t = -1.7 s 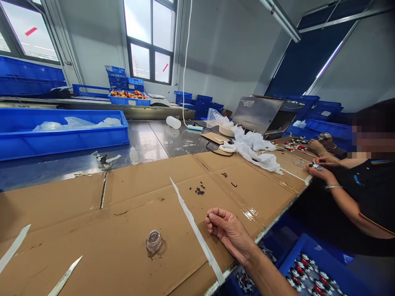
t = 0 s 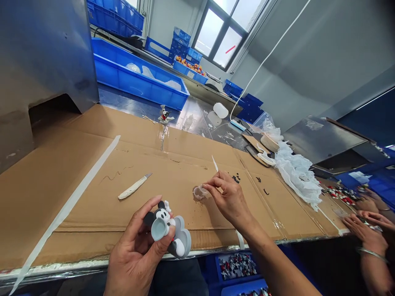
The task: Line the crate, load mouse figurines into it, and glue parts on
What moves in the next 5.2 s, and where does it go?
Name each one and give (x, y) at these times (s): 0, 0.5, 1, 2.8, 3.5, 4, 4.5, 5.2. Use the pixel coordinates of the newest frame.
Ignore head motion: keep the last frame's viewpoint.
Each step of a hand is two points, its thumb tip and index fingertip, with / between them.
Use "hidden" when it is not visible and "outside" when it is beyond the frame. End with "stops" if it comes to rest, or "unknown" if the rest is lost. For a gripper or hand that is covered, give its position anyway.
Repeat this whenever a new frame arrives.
black, white and red mouse figurine with gray base: (167, 229) (169, 229) (171, 228) hidden hidden hidden (193, 247) (193, 246)
tiny black plastic part: (202, 186) (202, 187) (214, 187) hidden (212, 240) (209, 247) (207, 243) (206, 245)
left hand: (177, 219)/(159, 200) (177, 227)/(161, 204) (176, 232)/(163, 209) unknown
right hand: (207, 183)/(206, 189) (207, 184)/(205, 191) (217, 183)/(216, 188) unknown

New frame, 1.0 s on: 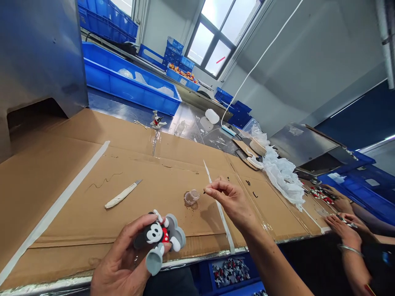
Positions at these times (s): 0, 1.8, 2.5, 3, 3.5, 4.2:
black, white and red mouse figurine with gray base: (159, 237) hidden hidden hidden (182, 255) (181, 254)
tiny black plastic part: (204, 192) hidden (201, 246) (198, 253) stops

